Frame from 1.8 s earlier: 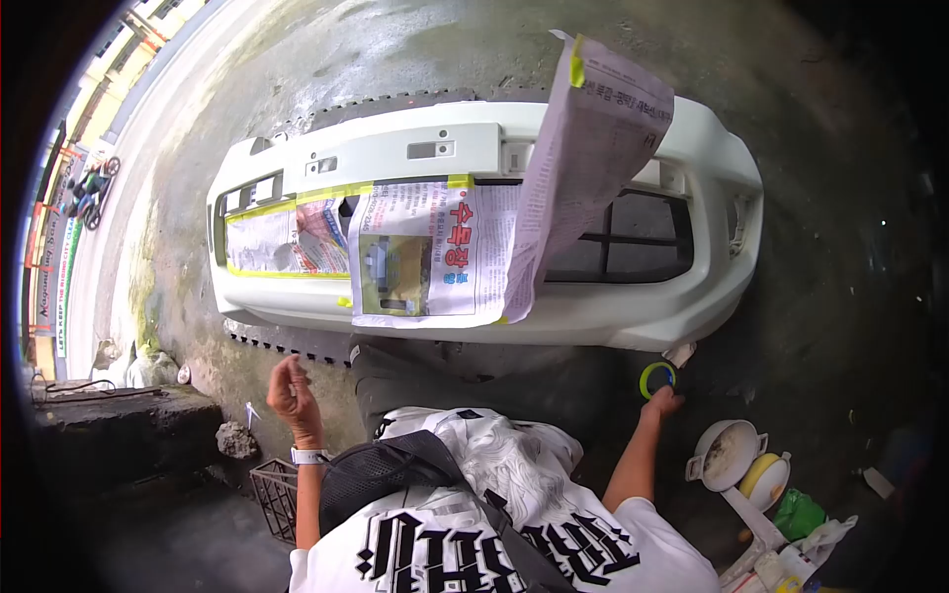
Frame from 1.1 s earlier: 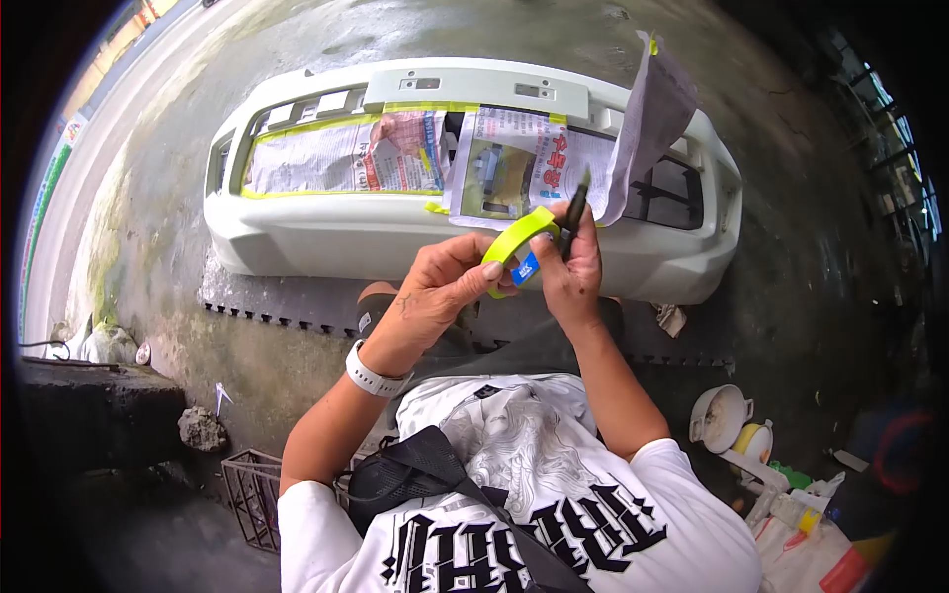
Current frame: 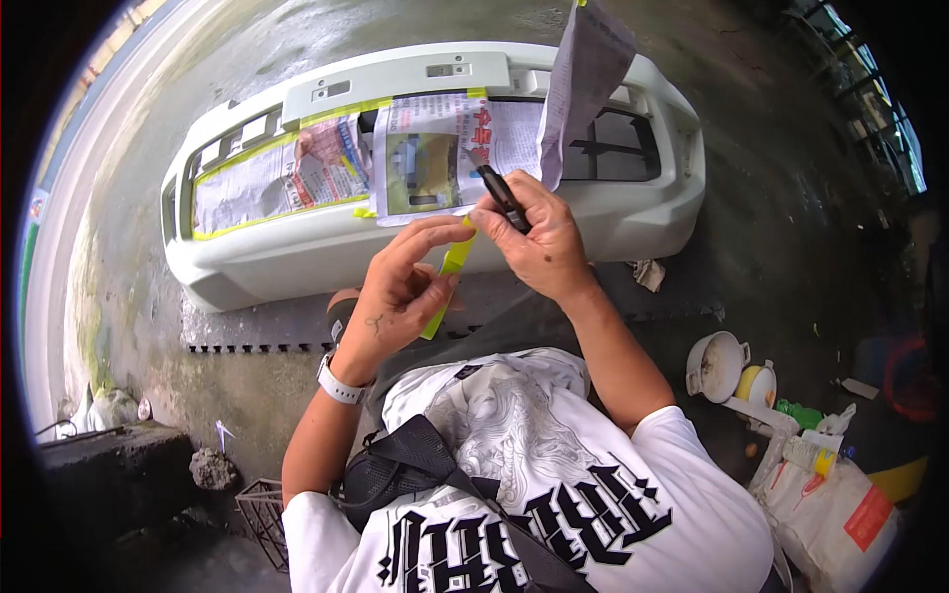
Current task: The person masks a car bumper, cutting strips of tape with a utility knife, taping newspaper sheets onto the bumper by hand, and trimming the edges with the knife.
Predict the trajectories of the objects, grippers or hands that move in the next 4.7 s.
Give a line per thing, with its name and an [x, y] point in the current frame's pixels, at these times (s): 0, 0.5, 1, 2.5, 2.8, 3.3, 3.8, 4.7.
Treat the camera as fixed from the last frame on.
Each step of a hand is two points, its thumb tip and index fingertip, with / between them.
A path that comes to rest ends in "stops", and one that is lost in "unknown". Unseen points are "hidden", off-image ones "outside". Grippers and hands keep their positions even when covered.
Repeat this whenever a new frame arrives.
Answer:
roll of yellow masking tape: [443, 291] [450, 294] [442, 303] hidden hidden [622, 273] stops
black utility knife: [501, 196] [493, 242] [517, 274] hidden hidden hidden hidden hidden
large newspaper sheet with red headline: [516, 144] [516, 144] [516, 144] [516, 144] [516, 144] [538, 146] [514, 171] [510, 182]
short strip of yellow tape: hidden [440, 230] [426, 208] [621, 161] [608, 176] [727, 48] [687, 115] [681, 98]
left hand: [451, 279]/[469, 232] [441, 270]/[439, 214] [425, 266]/[408, 189] [618, 142]/[589, 102] [605, 168]/[584, 112] [618, 48]/[615, 50] [671, 184]/[663, 162] [674, 207]/[676, 164]
right hand: [475, 214]/[487, 215] [497, 255]/[496, 237] [471, 290]/[478, 248] [645, 194]/[655, 171] [608, 172]/[614, 167] [719, 51]/[722, 58] [665, 133]/[690, 122] [658, 130]/[689, 106]

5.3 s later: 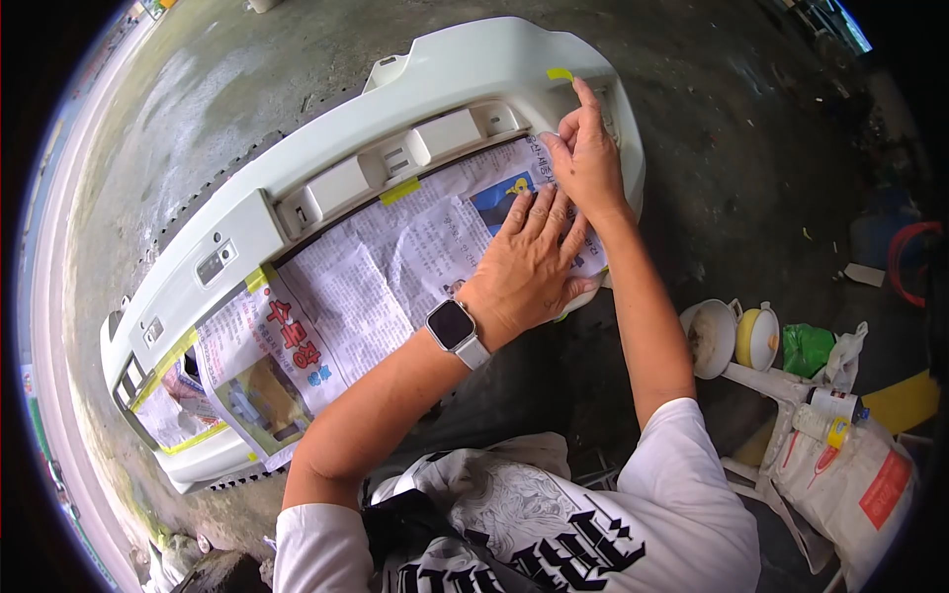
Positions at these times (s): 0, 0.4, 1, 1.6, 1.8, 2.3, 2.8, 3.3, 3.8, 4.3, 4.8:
short strip of yellow tape: [559, 74] [564, 74] [513, 147] stops
left hand: [592, 281]/[585, 211] [591, 282]/[585, 211] [576, 275]/[586, 216] stops
right hand: [547, 136]/[576, 80] [556, 129]/[582, 82] [506, 148]/[522, 148] [503, 146]/[521, 147] [501, 145]/[520, 147] [499, 146]/[522, 146] [508, 145]/[526, 151] [519, 142]/[527, 151] [515, 143]/[526, 150] [514, 142]/[528, 149] [527, 139]/[534, 147]

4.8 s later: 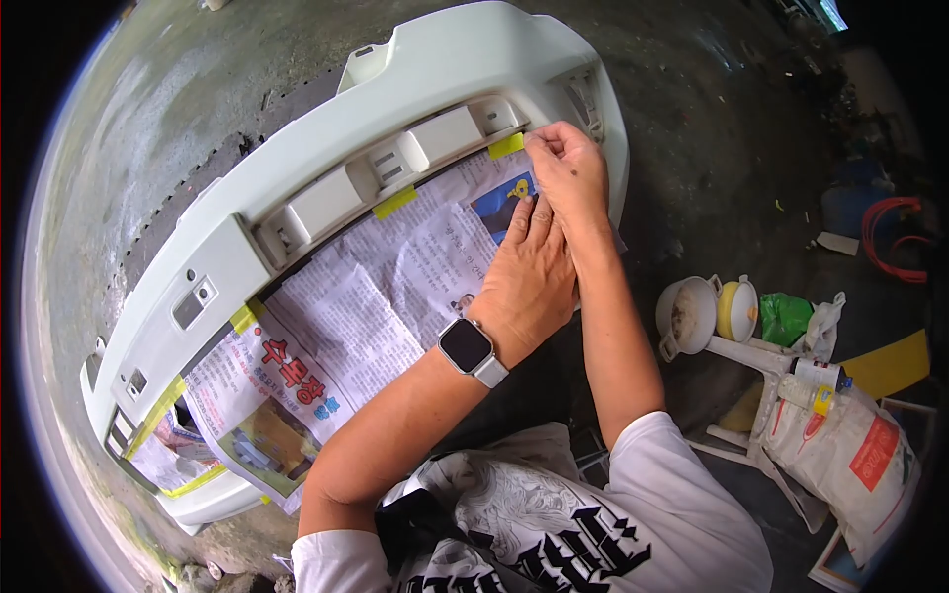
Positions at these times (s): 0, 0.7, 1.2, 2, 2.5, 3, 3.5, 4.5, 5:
large newspaper sheet with red headline: [380, 299] [380, 298] [380, 296] [380, 299] [381, 300] [381, 302] [375, 302] [379, 302] [387, 368]
right hand: [524, 135]/[530, 142] [520, 136]/[525, 143] [534, 138]/[541, 141] [523, 161]/[515, 139] [503, 182]/[490, 159] [523, 160]/[516, 140] [497, 153]/[508, 153] [536, 138]/[551, 135] [628, 265]/[634, 263]

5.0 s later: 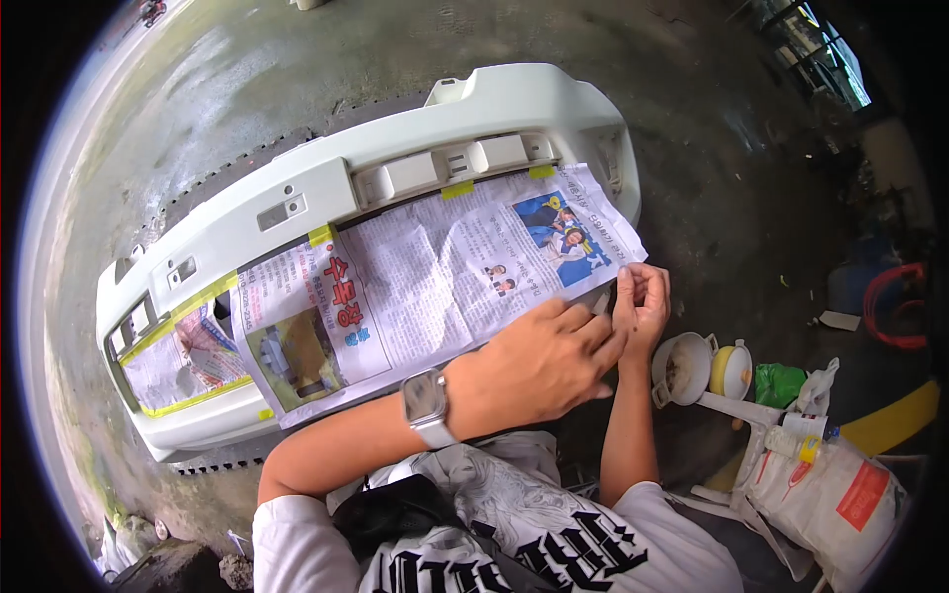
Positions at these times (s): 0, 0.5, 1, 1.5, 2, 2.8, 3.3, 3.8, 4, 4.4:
roll of yellow masking tape: hidden [548, 330] [548, 330] [544, 315] [588, 353] [322, 508] [336, 518] [331, 512] [328, 512] [342, 572]
black utility knife: hidden hidden hidden hidden [623, 346] [363, 489] [368, 471] [463, 458] [425, 462] [287, 434]
large newspaper sheet with red headline: [437, 282] [392, 295] stops
long strip of yellow tape: hidden hidden hidden hidden hidden hidden hidden [363, 486] [349, 489] [317, 506]
left hand: [596, 392]/[615, 324] [423, 470]/[420, 460] [418, 479]/[417, 467] [388, 466]/[395, 463] [301, 513]/[309, 484] [352, 525]/[339, 505] [347, 532]/[336, 517] [333, 521]/[326, 515] [329, 513]/[319, 507] [350, 561]/[340, 534]
right hand: [624, 269]/[629, 269] [519, 385]/[526, 380] [547, 340]/[564, 346] [534, 324]/[549, 330] [595, 353]/[604, 346] [348, 516]/[336, 481] [341, 490]/[353, 487] [393, 465]/[407, 459] [367, 471]/[383, 465] [297, 466]/[306, 441]

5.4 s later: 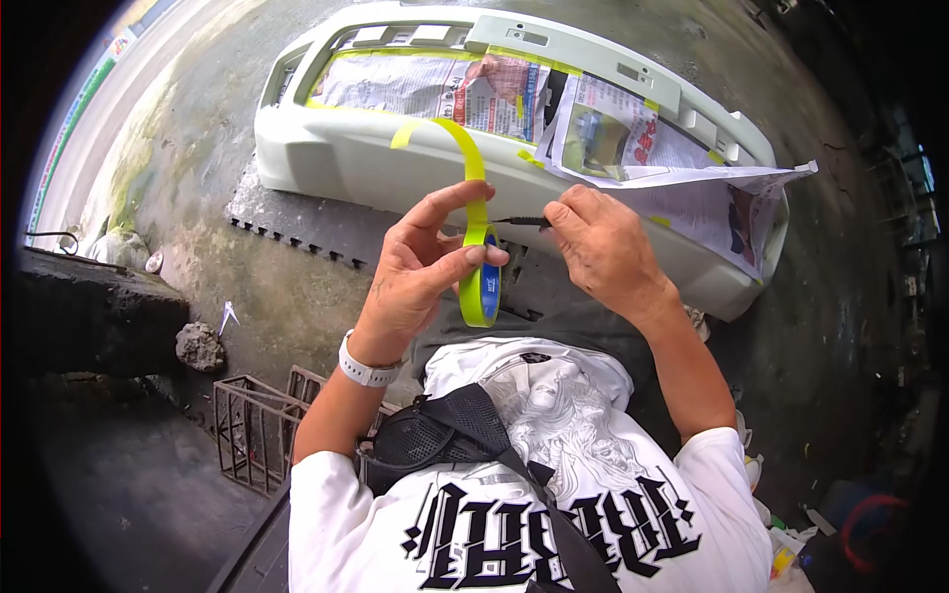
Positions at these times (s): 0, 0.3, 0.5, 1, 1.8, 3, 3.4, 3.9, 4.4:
roll of yellow masking tape: [479, 279] [480, 255] [483, 257] [535, 288] [566, 280] [566, 280] [566, 280] hidden hidden
black utility knife: [526, 221] [558, 263] [522, 255] [530, 268] hidden hidden hidden hidden hidden
long strip of yellow tape: [457, 136] [395, 110] [419, 151] [384, 247] [598, 86] [701, 154] [692, 142] [690, 140] [684, 140]
left hand: [486, 253]/[482, 187] [451, 229]/[437, 154] [455, 245]/[431, 180] [376, 266]/[343, 239] [569, 67]/[565, 30] [686, 132]/[690, 105] [679, 132]/[689, 103] [671, 125]/[683, 99] [669, 128]/[671, 98]
right hand: [551, 235]/[554, 218] [517, 268]/[529, 235] [487, 269]/[488, 245] [536, 284]/[535, 265] [627, 253]/[607, 252] [715, 170]/[714, 178] [709, 156]/[710, 165] stops

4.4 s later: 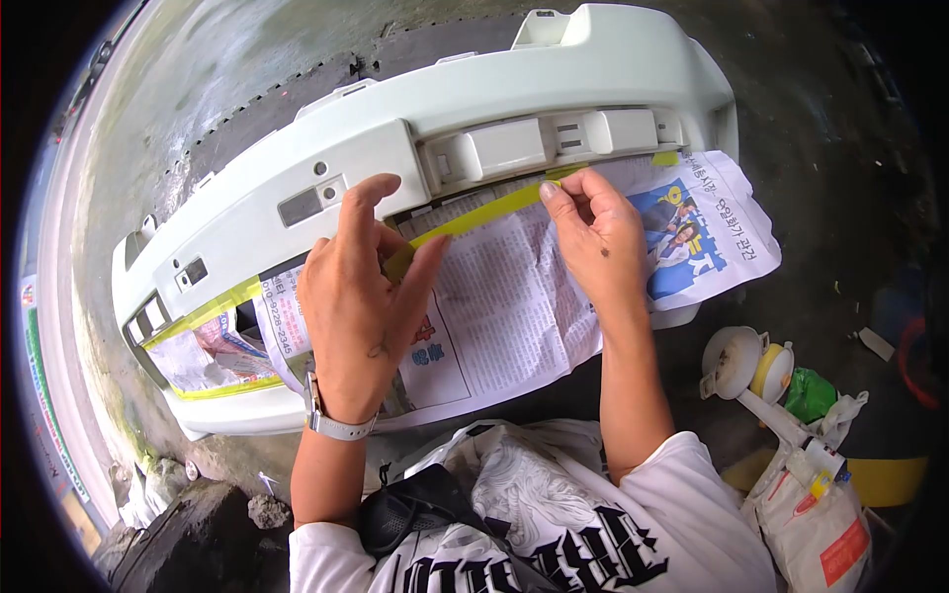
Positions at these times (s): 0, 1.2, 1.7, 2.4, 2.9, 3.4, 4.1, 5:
long strip of yellow tape: [477, 216] [489, 204] [488, 205] [491, 198] [491, 198] [496, 200] [490, 198] [487, 195]
right hand: [545, 188]/[557, 199] [560, 201]/[559, 202] [554, 198]/[564, 205] [554, 177]/[560, 188] [553, 180]/[560, 190] [555, 179]/[563, 191] [557, 178]/[563, 189] [554, 174]/[572, 187]

